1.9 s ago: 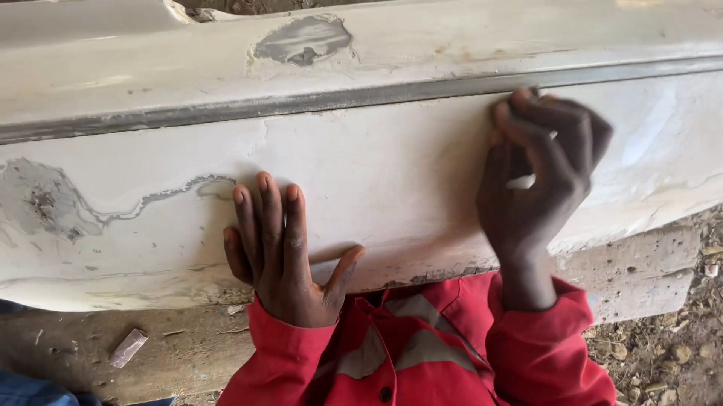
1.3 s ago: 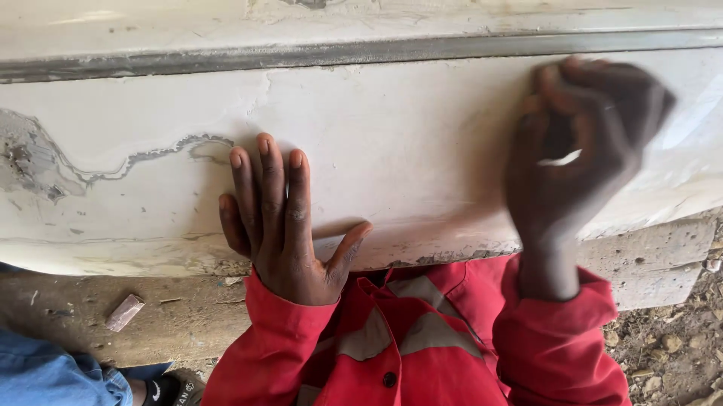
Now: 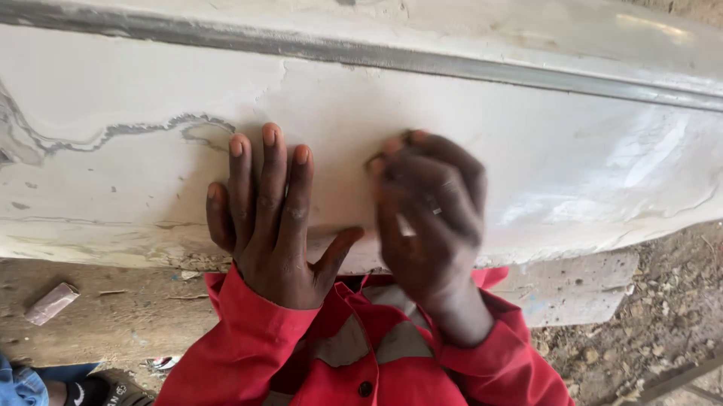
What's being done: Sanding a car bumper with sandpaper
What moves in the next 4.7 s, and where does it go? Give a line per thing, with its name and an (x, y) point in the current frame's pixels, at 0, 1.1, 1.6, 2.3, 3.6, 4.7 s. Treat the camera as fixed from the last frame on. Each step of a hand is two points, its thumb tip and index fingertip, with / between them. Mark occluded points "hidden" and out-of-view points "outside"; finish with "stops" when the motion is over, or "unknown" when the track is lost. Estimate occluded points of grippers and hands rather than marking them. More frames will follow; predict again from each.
folded brown sandpaper: (387, 155) (452, 103) (443, 98) (429, 91) (479, 108) (508, 119)
right hand: (373, 167)/(375, 188) (456, 117)/(443, 107) (485, 106)/(470, 85) (421, 95)/(425, 100) (487, 114)/(468, 107) (498, 96)/(492, 92)

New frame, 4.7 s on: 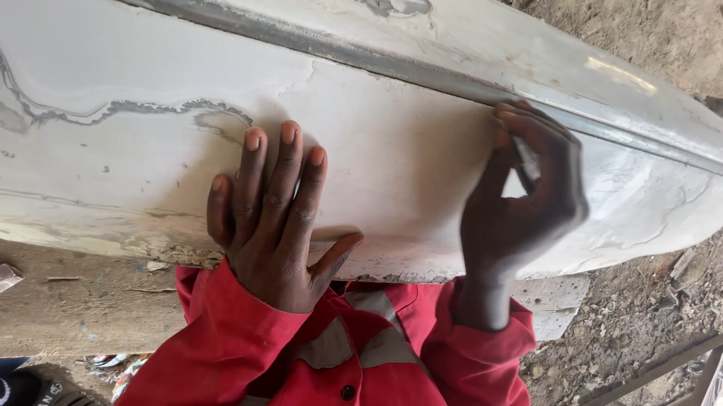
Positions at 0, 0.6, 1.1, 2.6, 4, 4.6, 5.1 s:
folded brown sandpaper: (516, 144) (450, 115) (480, 123) (470, 110) (436, 122) (453, 132) (452, 119)
right hand: (510, 122)/(505, 117) (441, 110)/(428, 99) (479, 115)/(462, 101) (483, 91)/(461, 100) (445, 105)/(434, 102) (455, 117)/(451, 115) (474, 102)/(454, 99)

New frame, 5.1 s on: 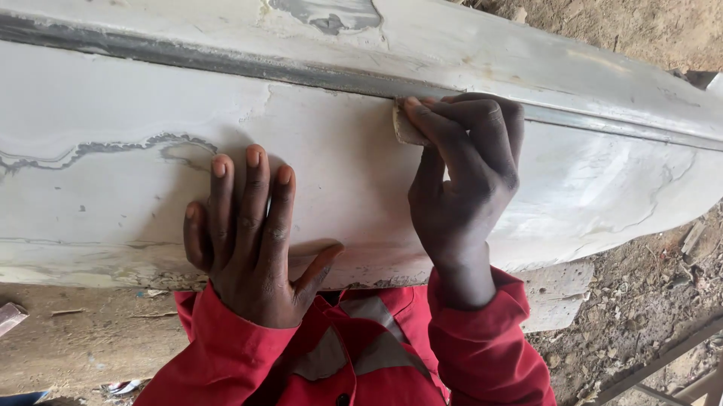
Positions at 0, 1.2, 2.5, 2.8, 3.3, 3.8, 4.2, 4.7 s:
folded brown sandpaper: (409, 125) (369, 134) (368, 154) (501, 145) (424, 189) (454, 156) (398, 211) (403, 194)
right hand: (428, 107)/(407, 106) (384, 120)/(365, 119) (363, 140)/(361, 134) (498, 127)/(496, 135) (424, 178)/(424, 182) (453, 153)/(457, 139) (391, 209)/(390, 205) (407, 199)/(399, 188)

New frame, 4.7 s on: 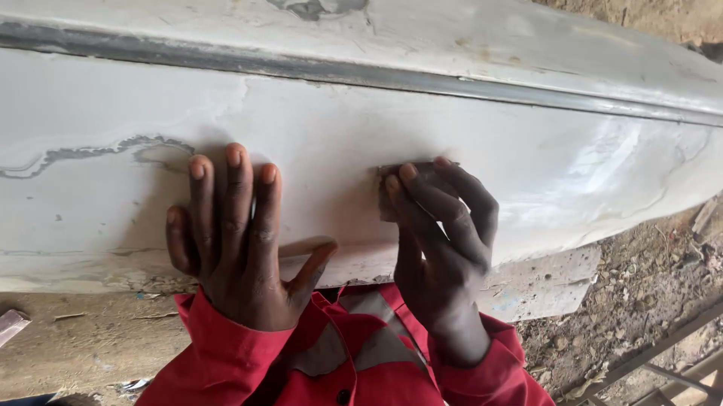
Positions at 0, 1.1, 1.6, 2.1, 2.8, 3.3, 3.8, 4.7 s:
folded brown sandpaper: (395, 192) (483, 161) (541, 152) (511, 141) (573, 124) (583, 123) (569, 123) (564, 130)
right hand: (400, 197)/(391, 185) (484, 182)/(471, 169) (546, 153)/(542, 144) (510, 162)/(500, 147) (584, 131)/(575, 121) (581, 112)/(576, 109) (581, 110)/(554, 112) (572, 116)/(553, 117)

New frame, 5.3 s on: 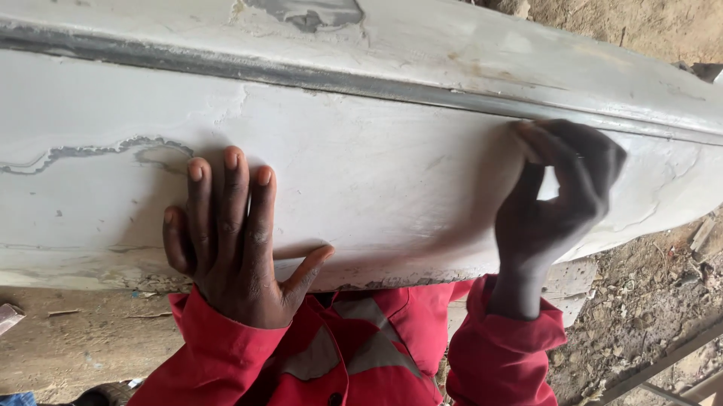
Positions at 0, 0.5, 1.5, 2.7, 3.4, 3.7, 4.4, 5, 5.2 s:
folded brown sandpaper: (528, 143) (563, 133) (533, 121) (541, 129) (562, 123) (562, 123) (566, 137) (598, 134) (593, 123)
right hand: (528, 125)/(520, 127) (566, 116)/(549, 121) (525, 108)/(511, 117) (529, 105)/(514, 121) (559, 129)/(577, 92) (550, 129)/(584, 80) (567, 129)/(574, 116) (607, 132)/(615, 166) (604, 127)/(603, 154)

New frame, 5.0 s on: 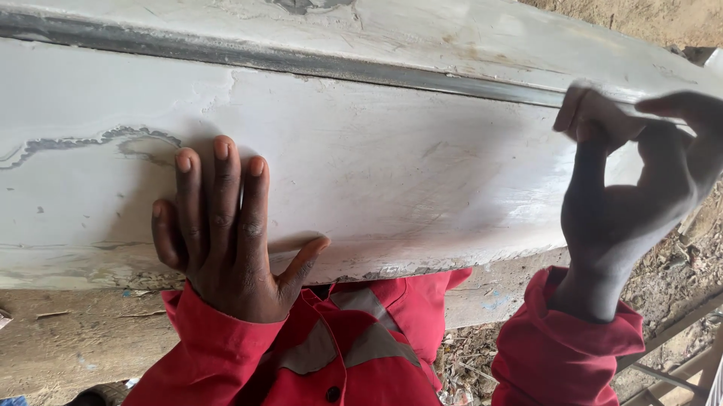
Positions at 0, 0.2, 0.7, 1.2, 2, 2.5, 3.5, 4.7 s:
folded brown sandpaper: (594, 117) (589, 107) (550, 132) (540, 126) (561, 131) (516, 144) (494, 137) (381, 140)
right hand: (603, 115)/(611, 148) (600, 111)/(598, 137) (522, 106)/(543, 119) (533, 98)/(529, 109) (560, 106)/(553, 114) (511, 117)/(509, 123) (489, 157)/(485, 126) (376, 138)/(381, 119)

